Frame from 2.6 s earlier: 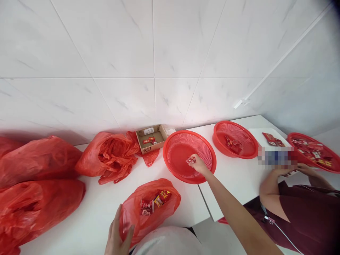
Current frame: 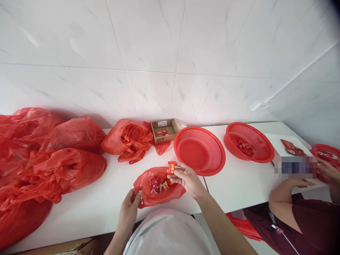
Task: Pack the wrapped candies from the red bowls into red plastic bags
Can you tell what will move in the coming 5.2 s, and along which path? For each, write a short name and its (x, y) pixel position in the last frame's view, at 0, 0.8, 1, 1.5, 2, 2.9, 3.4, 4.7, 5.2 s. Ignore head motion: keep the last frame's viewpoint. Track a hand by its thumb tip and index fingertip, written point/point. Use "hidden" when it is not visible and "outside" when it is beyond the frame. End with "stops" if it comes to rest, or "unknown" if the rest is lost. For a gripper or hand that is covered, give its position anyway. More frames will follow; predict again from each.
red plastic bag: (159, 186) (161, 190) (158, 190) (160, 199) (160, 192) (154, 203) (153, 201) (142, 202) (116, 228)
left hand: (143, 189)/(144, 189) (140, 203)/(137, 199) (140, 208)/(139, 219) (128, 197)/(130, 199) (141, 201)/(140, 195) (160, 205)/(163, 212) (148, 198)/(157, 184) (122, 222)/(129, 227) (134, 238)/(138, 245)
right hand: (175, 171)/(172, 164) (187, 182)/(189, 170) (183, 181)/(183, 185) (185, 174)/(184, 175) (183, 188)/(182, 183) (162, 204)/(154, 200) (157, 190)/(157, 197) (180, 162)/(185, 170) (104, 252)/(119, 253)

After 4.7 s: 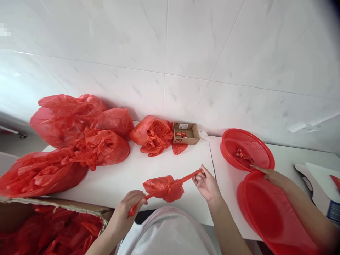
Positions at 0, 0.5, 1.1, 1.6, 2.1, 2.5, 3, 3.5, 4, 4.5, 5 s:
red plastic bag: (165, 188) (144, 201) (73, 230) outside hidden hidden hidden hidden hidden hidden hidden
red plastic bag: hidden hidden hidden hidden (151, 147) (160, 146) (152, 167) (169, 172) (175, 178) (177, 181) (180, 183)
left hand: (144, 200)/(148, 207) (151, 218)/(153, 226) unknown
right hand: (201, 165)/(204, 174) (137, 214)/(145, 221) (172, 186)/(171, 189) (173, 189)/(172, 193) (176, 183)/(174, 189) (165, 152)/(163, 152) (166, 174)/(160, 167) (185, 171)/(182, 166) (176, 179)/(171, 179) (191, 176)/(191, 177) (200, 183)/(192, 175)

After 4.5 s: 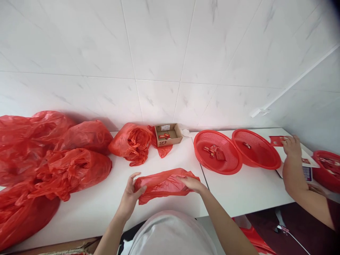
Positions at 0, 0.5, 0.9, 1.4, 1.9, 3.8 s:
red plastic bag: (165, 185) (169, 186) (173, 194) (174, 194) (173, 193) (166, 190)
red plastic colander bowl: (217, 152) (217, 152) (218, 154) (228, 179) (211, 171) (211, 171)
red wrapped candy: hidden hidden hidden hidden (204, 172) (175, 191)
left hand: (146, 186)/(146, 180) (147, 186)/(150, 174) (152, 188)/(151, 176) (154, 190)/(153, 178) (156, 192)/(158, 185) (155, 198)/(155, 179)
right hand: (178, 175)/(180, 177) (185, 181)/(178, 175) (206, 169)/(204, 165) (199, 171)/(200, 157) (201, 183)/(205, 172) (176, 194)/(170, 184)

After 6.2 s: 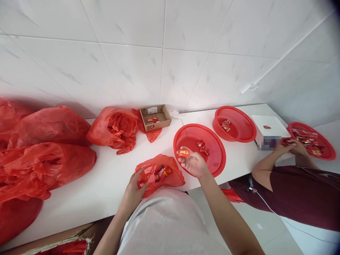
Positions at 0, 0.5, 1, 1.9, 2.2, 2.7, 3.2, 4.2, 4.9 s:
red plastic bag: (159, 175) (158, 175) (158, 174) (157, 176) (154, 175) (153, 174) (153, 174) (154, 179) (152, 179)
red and gold wrapped candy: (184, 152) (164, 174) hidden hidden hidden hidden hidden hidden hidden
red and white wrapped candy: (206, 151) (206, 151) (194, 155) (171, 162) (153, 176) hidden hidden hidden hidden
left hand: (145, 182)/(145, 168) (145, 182)/(144, 168) (144, 182)/(143, 168) (143, 182)/(141, 169) (141, 182)/(136, 168) (139, 181)/(135, 167) (140, 180)/(133, 168) (137, 189)/(134, 187) (115, 186)/(115, 191)
right hand: (188, 152)/(182, 148) (172, 162)/(168, 157) unknown

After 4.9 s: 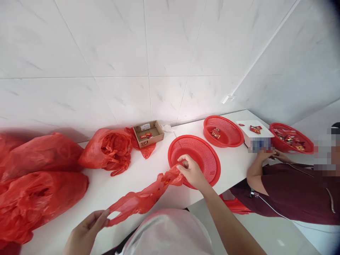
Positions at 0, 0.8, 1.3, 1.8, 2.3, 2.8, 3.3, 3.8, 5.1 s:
red plastic bag: (148, 196) (145, 197) (143, 207) (140, 210) (143, 211) (142, 201) (149, 187) (143, 207) outside
right hand: (179, 166)/(179, 164) (173, 169)/(171, 163) (154, 205)/(142, 201) (148, 201)/(144, 200) (142, 190)/(134, 187) (149, 182)/(151, 190) (162, 161)/(165, 165) (155, 164)/(159, 173) (125, 197)/(129, 202)

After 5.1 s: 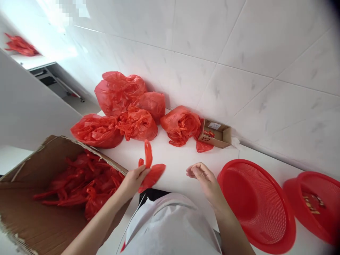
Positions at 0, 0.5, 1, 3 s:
red plastic bag: (150, 174) (114, 179) (82, 184) hidden
red plastic colander bowl: (316, 205) (316, 205) (316, 205) (288, 162)
right hand: (195, 167)/(191, 172) (189, 176)/(188, 183) (192, 180)/(192, 186) (291, 199)/(292, 195)

